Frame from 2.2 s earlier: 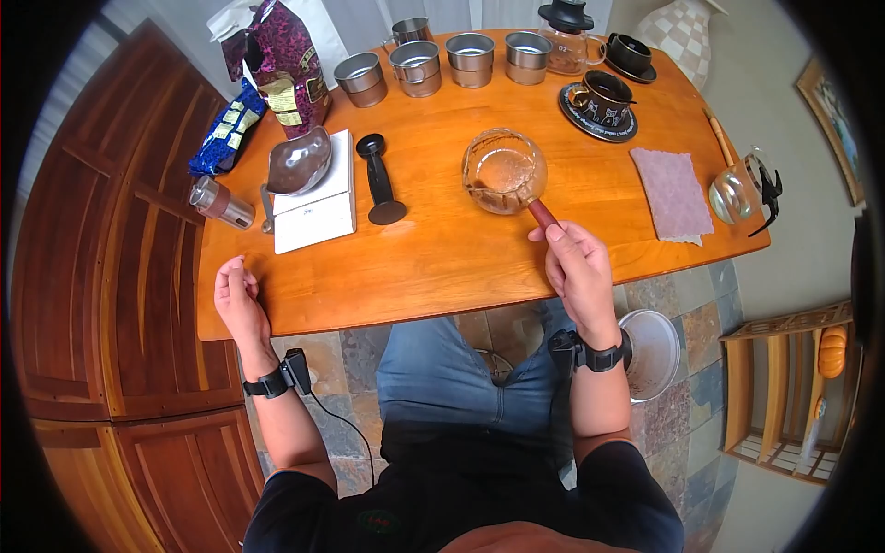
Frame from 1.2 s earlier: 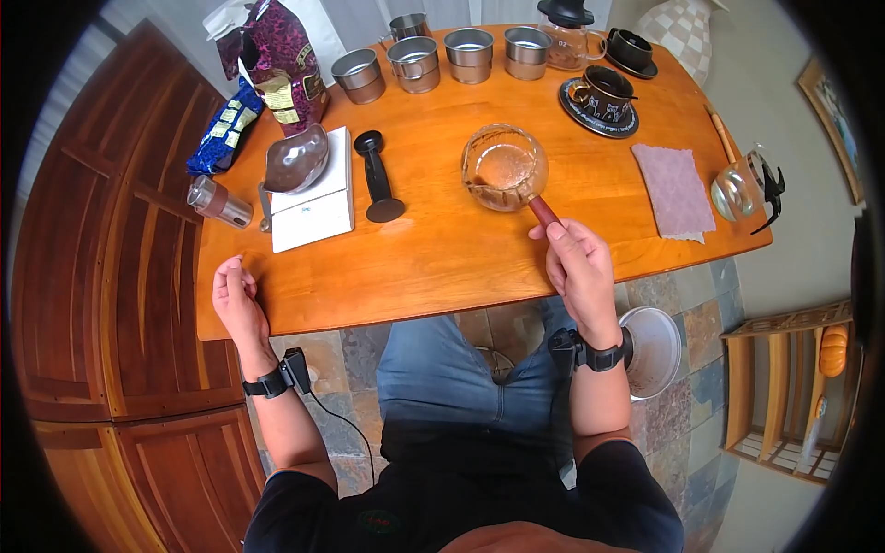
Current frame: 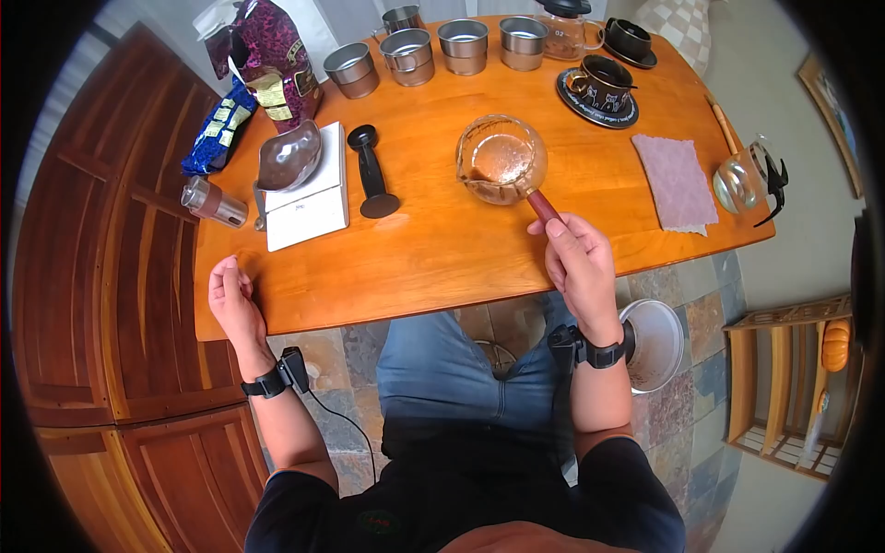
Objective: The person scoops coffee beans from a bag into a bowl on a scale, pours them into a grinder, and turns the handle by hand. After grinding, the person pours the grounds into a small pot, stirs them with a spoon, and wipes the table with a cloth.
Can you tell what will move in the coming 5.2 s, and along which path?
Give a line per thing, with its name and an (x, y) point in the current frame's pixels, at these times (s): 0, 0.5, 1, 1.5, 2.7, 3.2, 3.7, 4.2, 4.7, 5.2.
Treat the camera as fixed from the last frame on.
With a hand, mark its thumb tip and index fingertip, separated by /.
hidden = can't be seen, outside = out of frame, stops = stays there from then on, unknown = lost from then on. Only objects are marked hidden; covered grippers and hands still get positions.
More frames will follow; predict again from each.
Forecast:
small glass pot with reddish wooden handle: (502, 162) (502, 162) (495, 160) (497, 161) (498, 161) (496, 163) (490, 169) (494, 163) (496, 162) (486, 174)

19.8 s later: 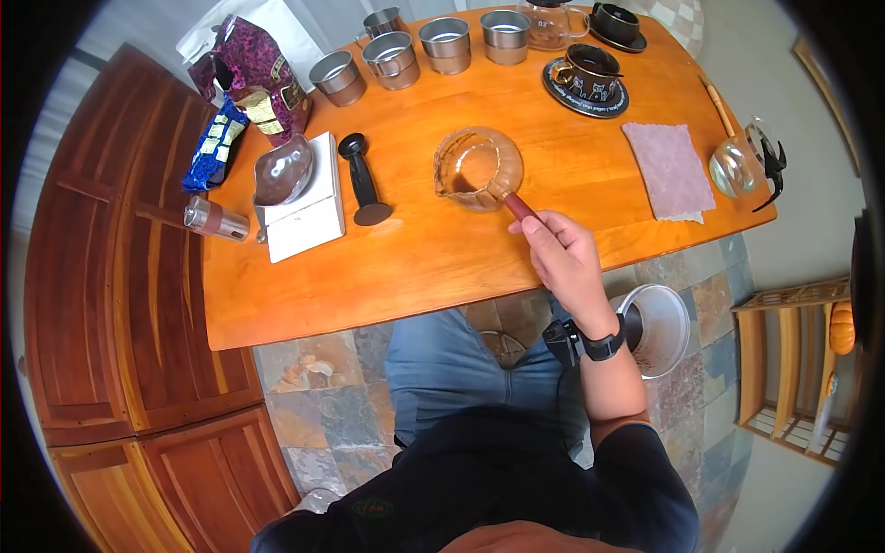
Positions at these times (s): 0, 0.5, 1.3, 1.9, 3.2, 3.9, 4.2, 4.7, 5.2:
small glass pot with reddish wooden handle: hidden hidden (481, 169) (486, 169) (495, 163) (506, 164) (488, 168) (495, 160) (509, 146)
left hand: (364, 456)/(364, 456) (370, 457)/(371, 457) (374, 458)/(374, 459) (371, 463)/(372, 464) (221, 269)/(234, 285) (231, 269)/(248, 285) (237, 264)/(253, 281) stops

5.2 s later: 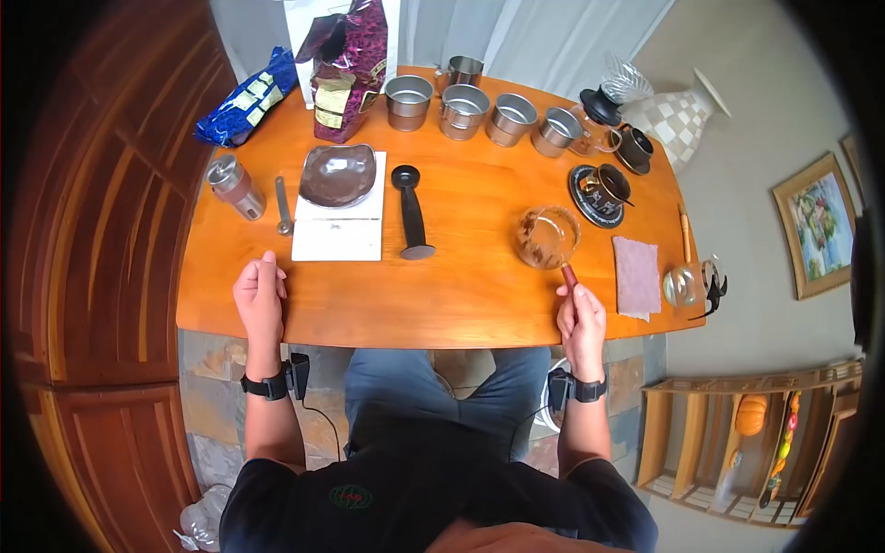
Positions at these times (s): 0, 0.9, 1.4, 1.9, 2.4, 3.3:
small glass pot with reddish wooden handle: (548, 238) (548, 236) (556, 235) (544, 240) (551, 239) (596, 236)
right hand: (578, 285)/(557, 291) (577, 283)/(558, 290) (578, 281)/(559, 286) (576, 288)/(556, 294) (579, 289)/(561, 292) (624, 292)/(602, 292)

